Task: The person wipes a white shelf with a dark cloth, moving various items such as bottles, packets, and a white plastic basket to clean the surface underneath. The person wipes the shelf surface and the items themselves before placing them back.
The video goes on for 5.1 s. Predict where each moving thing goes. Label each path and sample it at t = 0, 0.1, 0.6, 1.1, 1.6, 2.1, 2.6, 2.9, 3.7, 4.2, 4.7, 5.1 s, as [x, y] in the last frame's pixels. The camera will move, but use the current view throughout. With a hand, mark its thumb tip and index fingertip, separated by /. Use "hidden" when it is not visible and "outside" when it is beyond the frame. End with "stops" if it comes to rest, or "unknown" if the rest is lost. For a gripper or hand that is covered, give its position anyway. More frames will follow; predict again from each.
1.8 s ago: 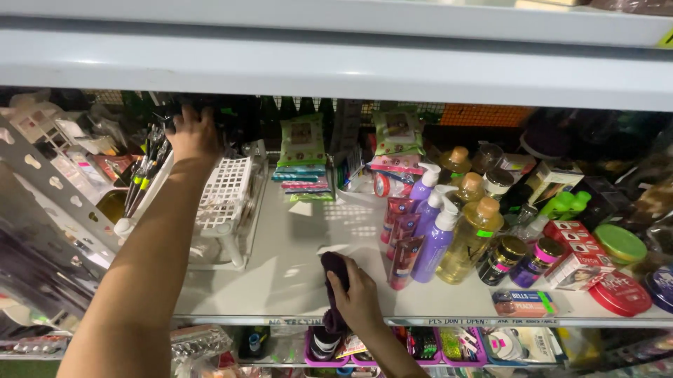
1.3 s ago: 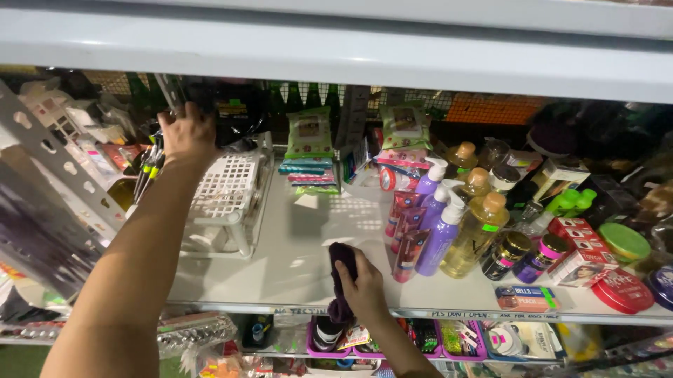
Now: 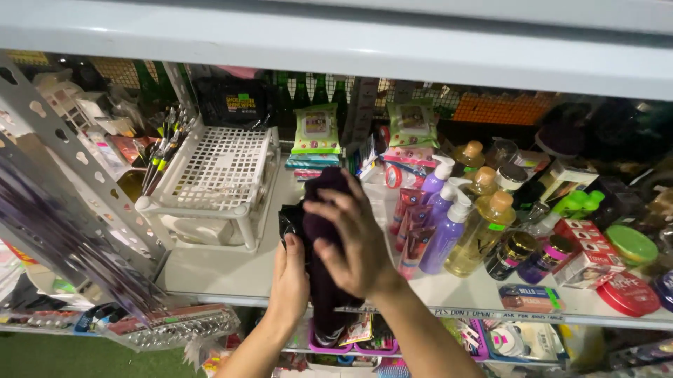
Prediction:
dark purple cloth: [324, 247] [330, 248] [324, 241] [336, 293] [350, 276] [356, 310] [349, 280] [357, 285] [349, 284] [349, 281] [350, 282] [355, 274]
black shoe wipes pack: [292, 226] [297, 232] [294, 234] [315, 238] [313, 236] [304, 222] [324, 198] [334, 207] [341, 209] stops
black shoe wipes pack: [236, 103] [236, 103] [236, 103] [236, 103] [236, 103] [236, 103] [236, 103] [236, 103] [236, 103] [261, 98] [252, 108] [245, 96]
left hand: [287, 238]/[311, 226] [287, 240]/[310, 228] [274, 236]/[302, 219] [281, 233]/[307, 218] [317, 246]/[289, 213] [250, 221]/[281, 204] [315, 200]/[282, 185] [338, 209]/[306, 189] [292, 111]/[288, 103] [265, 112]/[239, 76] [222, 112]/[216, 70] [240, 114]/[211, 81]
right hand: [314, 245]/[310, 204] [322, 237]/[314, 202] [320, 244]/[323, 200] [339, 253]/[353, 207] [369, 245]/[374, 236] [344, 325]/[351, 276] [363, 250]/[364, 247] [364, 268]/[373, 262] [353, 273]/[358, 255] [352, 270]/[357, 252] [356, 271]/[361, 250] [370, 258]/[370, 236]

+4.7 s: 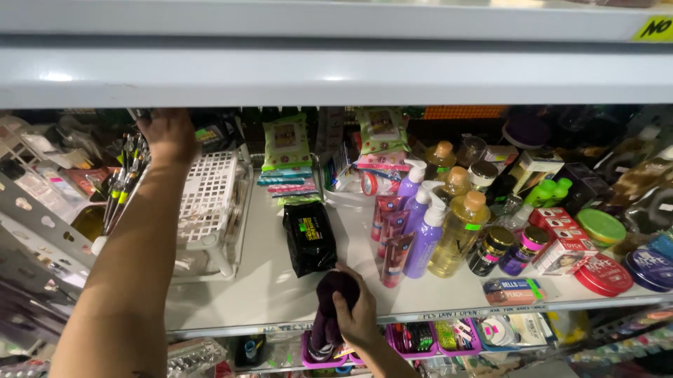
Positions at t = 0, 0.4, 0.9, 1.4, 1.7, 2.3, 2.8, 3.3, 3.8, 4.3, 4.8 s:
dark purple cloth: [332, 302] [336, 294] [332, 243] [359, 243] [291, 241] [305, 247] [339, 307] [335, 327] [300, 303] [329, 317] [334, 291]
black shoe wipes pack: [208, 134] [189, 121] [320, 280] [300, 292] [251, 255] [255, 256] [290, 254] [283, 263] [298, 249] [295, 301] [306, 219]
left hand: [185, 135]/[173, 92] [201, 138]/[166, 106] [328, 279]/[322, 232] [321, 310]/[305, 297] [266, 280]/[281, 271] [236, 272]/[268, 247] [248, 258]/[277, 233] [265, 258]/[270, 238] [294, 295]/[318, 280] [287, 293]/[287, 268] [325, 212]/[298, 190]
right hand: [338, 289]/[341, 267] [350, 276]/[349, 252] [328, 304]/[326, 234] [358, 228]/[353, 212] [266, 295]/[262, 244] [295, 270]/[309, 223] [349, 280]/[383, 250] [332, 321]/[346, 292] [299, 316]/[288, 271] [318, 291]/[326, 260] [349, 291]/[351, 271]

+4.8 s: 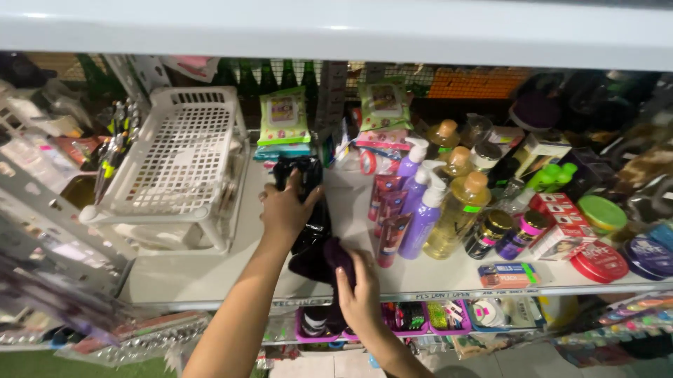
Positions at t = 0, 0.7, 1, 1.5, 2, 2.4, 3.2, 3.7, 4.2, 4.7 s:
dark purple cloth: [328, 268] [327, 274] [335, 265] [332, 264] [318, 268] [294, 212] [372, 242] [349, 265] [327, 264] [326, 265]
green wipes pack: [384, 105] [384, 105] [389, 106] [382, 97] [343, 210] [289, 250] [321, 257] [321, 228] [285, 114] [288, 118]
left hand: [321, 189]/[293, 166] [347, 146]/[313, 127] [389, 102]/[357, 102] [378, 88]/[357, 65] [299, 236]/[311, 209] [268, 261]/[310, 228] [316, 264]/[311, 225] [323, 248]/[305, 225] [282, 105]/[257, 99] [278, 96]/[254, 99]
right hand: [342, 267]/[345, 248] [340, 275]/[341, 254] [340, 276]/[341, 255] [338, 278]/[337, 256] [318, 275]/[321, 233] [295, 226]/[304, 183] [377, 221]/[361, 206] [346, 243]/[350, 226] [327, 263]/[343, 238] [319, 265]/[334, 234]

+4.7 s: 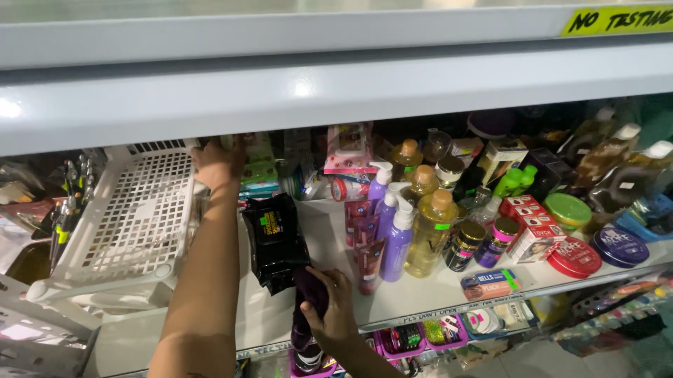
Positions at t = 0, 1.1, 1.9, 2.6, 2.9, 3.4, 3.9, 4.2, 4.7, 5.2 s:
dark purple cloth: [308, 302] [309, 299] [262, 278] [202, 330] [249, 273] [309, 330] [328, 254] [315, 285] [290, 298] [290, 298]
green wipes pack: [256, 155] [233, 157] stops
pink wipes pack: [349, 147] [361, 139] [203, 275] [158, 300] [197, 332] [197, 341] [231, 297] [207, 196] [250, 141] [252, 144]
left hand: [243, 135]/[219, 139] [362, 144]/[340, 125] [238, 247]/[271, 233] [202, 284]/[244, 244] [220, 305]/[249, 259] [217, 284]/[223, 262] [276, 275]/[231, 255] [242, 195]/[204, 185] [229, 128]/[217, 119] [228, 121]/[214, 118]
right hand: [301, 304]/[314, 268] [302, 296]/[320, 282] [255, 226]/[260, 192] [192, 326]/[199, 237] [243, 255]/[250, 200] [300, 259]/[260, 253] [326, 250]/[324, 254] [305, 299]/[322, 271] [286, 313]/[301, 279] [287, 315]/[301, 281]

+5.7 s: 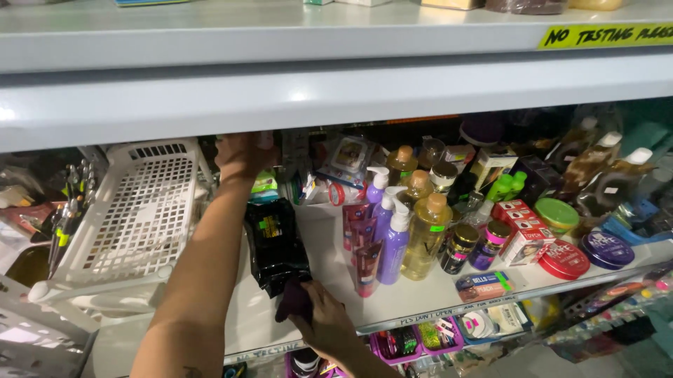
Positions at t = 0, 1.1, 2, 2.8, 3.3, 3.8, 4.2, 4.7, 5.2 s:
dark purple cloth: [293, 301] [292, 299] [293, 298] [292, 298] [294, 298] [293, 299] [293, 294] [298, 295] [340, 250]
pink wipes pack: [258, 145] [252, 148] [252, 146] [253, 145] [253, 147] [236, 144] stops
blue wipes pack: [349, 159] [349, 159] [349, 159] [349, 159] [349, 159] [349, 159] [349, 153] [331, 144] [284, 248]
left hand: [277, 151]/[252, 117] [272, 138]/[228, 114] [247, 119]/[221, 108] [264, 134]/[237, 119] [260, 130]/[219, 118] [308, 135]/[287, 127] [352, 155]/[333, 147] [323, 142]/[328, 142] [252, 247]/[283, 227]
right hand: [290, 315]/[304, 282] [289, 314]/[299, 284] [290, 311]/[302, 282] [290, 310]/[301, 282] [290, 311]/[304, 283] [289, 311]/[301, 283] [288, 308]/[302, 281] [296, 303]/[307, 278] [320, 280]/[317, 253]

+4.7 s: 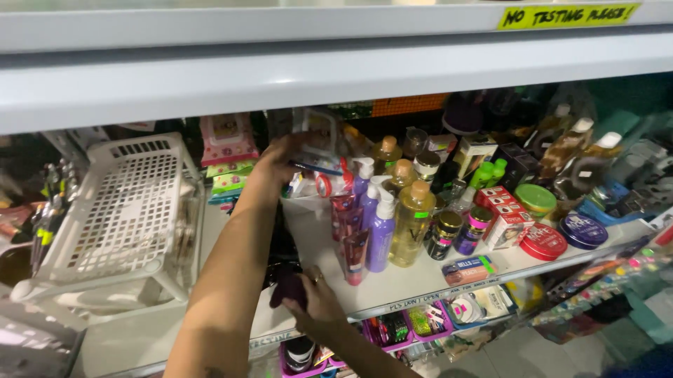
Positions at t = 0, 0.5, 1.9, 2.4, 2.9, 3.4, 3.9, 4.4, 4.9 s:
dark purple cloth: [288, 291] [328, 244] [288, 263] [283, 278] [226, 341] [307, 295] [322, 301] [296, 318] [295, 315]
blue wipes pack: [319, 142] [270, 245] [247, 254] [233, 255] [200, 277] [247, 248] [247, 184] [231, 129] [235, 132]
left hand: [310, 139]/[315, 139] [241, 244]/[272, 225] [238, 275]/[253, 246] [219, 270]/[196, 251] [181, 282]/[232, 241] [234, 267]/[193, 245] [230, 183]/[206, 175] [234, 100]/[215, 97] [233, 106]/[217, 98]
right hand: [287, 299]/[297, 274] [309, 274]/[306, 248] [300, 258]/[303, 224] [299, 283]/[298, 255] [224, 337]/[206, 293] [286, 277]/[296, 248] [305, 270]/[306, 257] [280, 298]/[280, 280] [283, 299]/[279, 280]

